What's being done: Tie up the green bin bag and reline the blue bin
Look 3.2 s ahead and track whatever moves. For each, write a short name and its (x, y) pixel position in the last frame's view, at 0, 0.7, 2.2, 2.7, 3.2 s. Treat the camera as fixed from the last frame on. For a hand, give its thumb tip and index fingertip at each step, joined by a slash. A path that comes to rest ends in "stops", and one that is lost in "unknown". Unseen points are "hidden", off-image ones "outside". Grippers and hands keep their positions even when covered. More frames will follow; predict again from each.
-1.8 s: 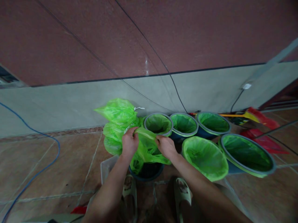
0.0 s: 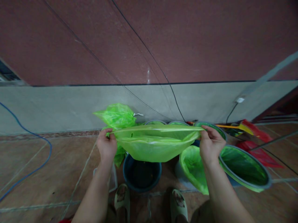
green bin liner: (156, 142) (140, 149) outside outside outside
left hand: (111, 135)/(113, 130) (93, 144)/(95, 143) unknown
right hand: (202, 130)/(202, 127) (182, 198)/(174, 195) (147, 183)/(140, 196) (176, 170)/(177, 160) (172, 188)/(166, 181)

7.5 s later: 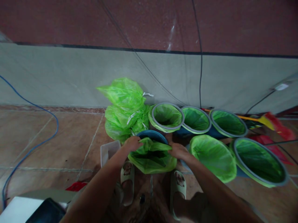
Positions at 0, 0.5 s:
right hand: (170, 151)/(169, 149) (163, 145)/(159, 133)

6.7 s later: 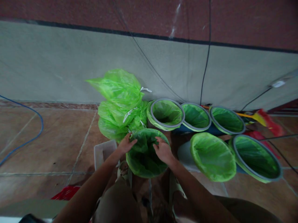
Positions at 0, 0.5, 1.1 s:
left hand: (137, 141)/(133, 134) (139, 141)/(138, 134) (141, 138)/(144, 138)
right hand: (155, 145)/(156, 138) (150, 145)/(150, 144) (159, 135)/(158, 132)

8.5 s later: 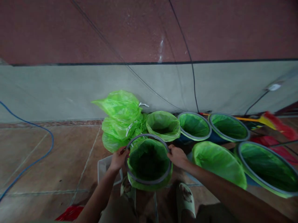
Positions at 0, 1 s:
left hand: (129, 149)/(129, 149) (129, 156)/(130, 154)

